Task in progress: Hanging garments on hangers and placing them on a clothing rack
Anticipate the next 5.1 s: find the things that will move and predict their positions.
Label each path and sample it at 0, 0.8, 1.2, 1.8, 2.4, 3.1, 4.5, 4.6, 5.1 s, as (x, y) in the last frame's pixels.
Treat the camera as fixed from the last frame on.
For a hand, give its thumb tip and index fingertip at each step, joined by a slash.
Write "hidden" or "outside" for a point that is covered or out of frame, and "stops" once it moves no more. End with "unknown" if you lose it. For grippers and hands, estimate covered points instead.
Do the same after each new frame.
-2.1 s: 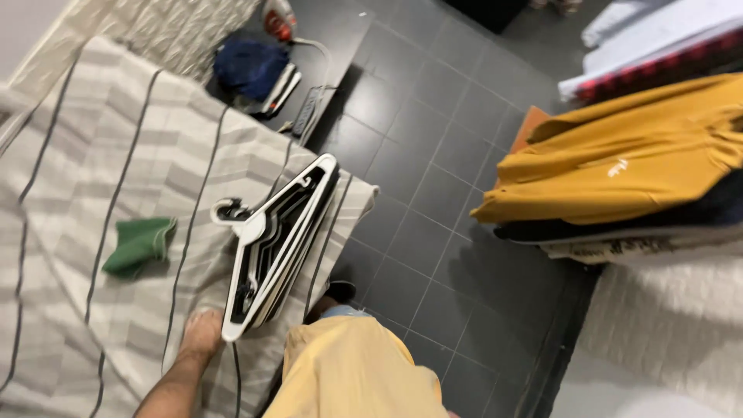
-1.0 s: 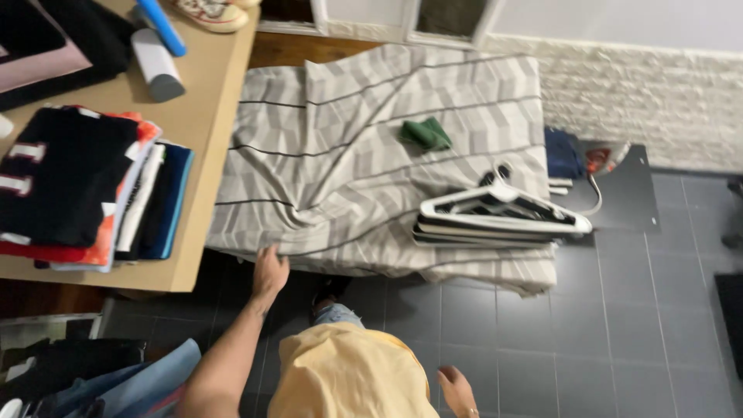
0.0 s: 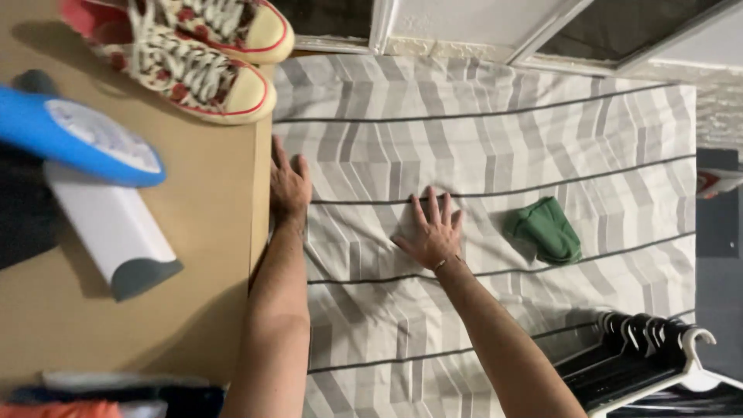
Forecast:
bunch of mostly white hangers: (691, 392) (691, 392) (691, 392) (691, 392) (691, 392) (685, 402) outside outside outside
grey striped sheet: (464, 232) (461, 249) (491, 311) outside stops
left hand: (300, 155)/(272, 133) (352, 192)/(325, 176) outside/(404, 390) outside/(414, 386) outside (657, 385)/(647, 365) outside outside outside
right hand: (394, 241)/(413, 195) outside outside outside outside outside outside outside outside

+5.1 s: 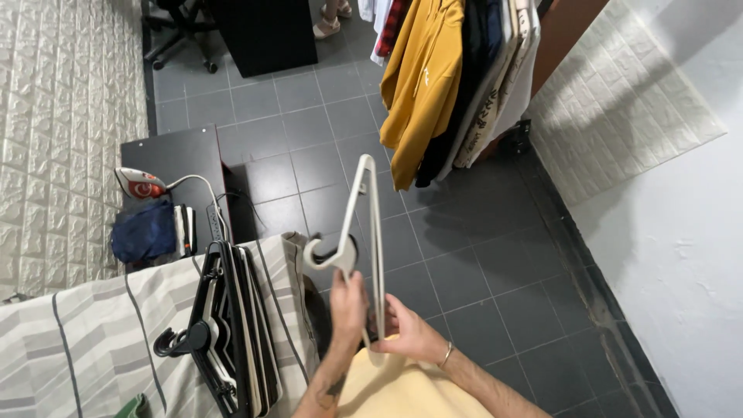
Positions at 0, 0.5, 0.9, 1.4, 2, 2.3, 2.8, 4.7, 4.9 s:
bunch of mostly white hangers: (362, 250) (461, 255) (504, 236) (524, 129) (614, 11) outside outside hidden hidden
left hand: (355, 273)/(356, 276) (461, 275)/(464, 289) (516, 265)/(522, 279) (531, 158)/(539, 172) (510, 94)/(513, 103) (495, 93)/(496, 102) (506, 69)/(509, 78) (416, 131)/(420, 133) (387, 167)/(389, 168)
right hand: (374, 350)/(375, 297) (437, 331)/(441, 293) (483, 311)/(484, 302) (496, 219)/(499, 205) (576, 94)/(572, 90) (579, 41)/(573, 42) outside unknown

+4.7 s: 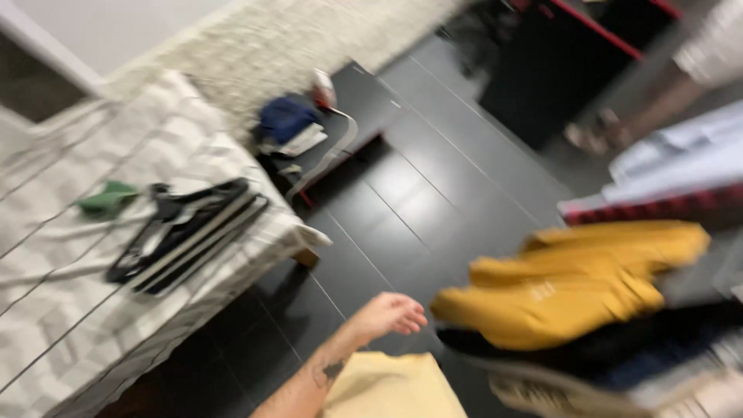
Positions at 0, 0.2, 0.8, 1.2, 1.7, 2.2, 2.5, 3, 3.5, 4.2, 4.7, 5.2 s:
bunch of black hangers: (180, 226) (180, 226) (180, 226) (180, 226) (184, 211) (183, 208) (177, 204) (180, 206) (251, 228) outside outside outside
left hand: (412, 300)/(420, 305) (349, 287)/(357, 288) (211, 314)/(224, 308) (114, 242)/(120, 237) (156, 222)/(152, 213) (151, 216)/(149, 212) (146, 214)/(147, 210) (146, 216)/(157, 217) (247, 249)/(247, 260) outside outside outside

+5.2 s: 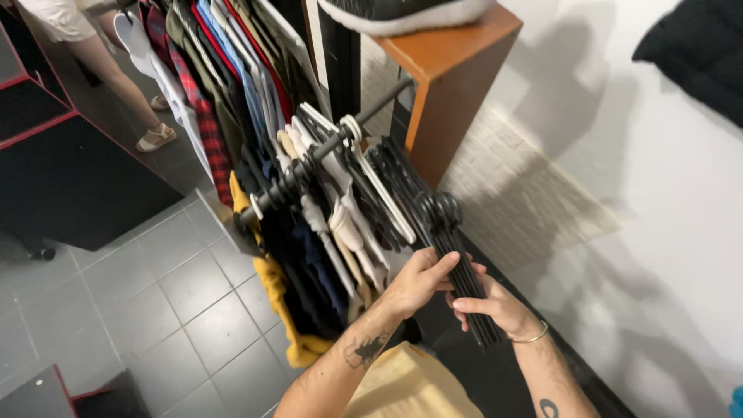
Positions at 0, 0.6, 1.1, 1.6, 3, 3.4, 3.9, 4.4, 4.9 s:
bunch of black hangers: (439, 232) (411, 170) (394, 159) (391, 153) (396, 172) stops
left hand: (461, 254)/(475, 261) (430, 194)/(414, 179) (420, 195)/(392, 179) (432, 201)/(397, 177) (399, 215)/(369, 189) (412, 329)/(413, 308) outside outside outside
right hand: (448, 301)/(453, 290) (425, 215)/(426, 210) (411, 196)/(410, 199) (413, 193)/(408, 193) (427, 209)/(421, 172) (441, 280)/(439, 281) outside outside outside

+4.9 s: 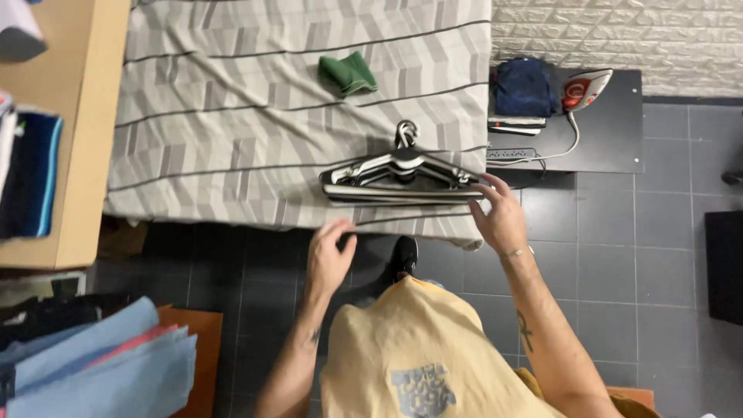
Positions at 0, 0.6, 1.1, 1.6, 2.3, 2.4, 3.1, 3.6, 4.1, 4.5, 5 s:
bunch of mixed black and white hangers: (404, 174) (403, 180) (403, 174) (416, 178) (542, 367) outside outside outside outside outside outside
left hand: (355, 238)/(355, 226) (370, 169)/(374, 164) (374, 164)/(373, 163) (414, 195)/(406, 195) (525, 405)/(513, 407) outside outside outside outside outside outside
right hand: (470, 203)/(470, 189) (428, 172)/(427, 162) (427, 164)/(425, 157) (463, 169)/(472, 142) (460, 351)/(488, 351) (483, 396)/(502, 401) outside outside outside outside outside

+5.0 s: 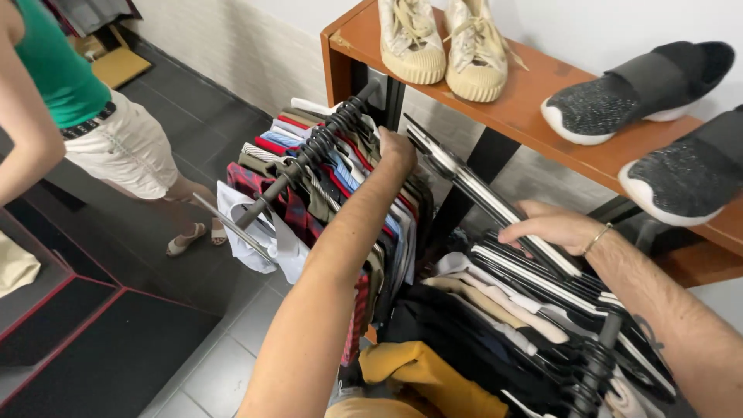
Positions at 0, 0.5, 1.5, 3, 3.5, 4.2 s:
bunch of mixed black and white hangers: (488, 195) (461, 173) (399, 145) (398, 162) stops
left hand: (410, 157)/(404, 149) (408, 166)/(400, 161) (408, 180)/(400, 179) unknown
right hand: (498, 240)/(502, 229) (473, 203)/(474, 195) (404, 163)/(409, 171) outside/(536, 380) outside outside

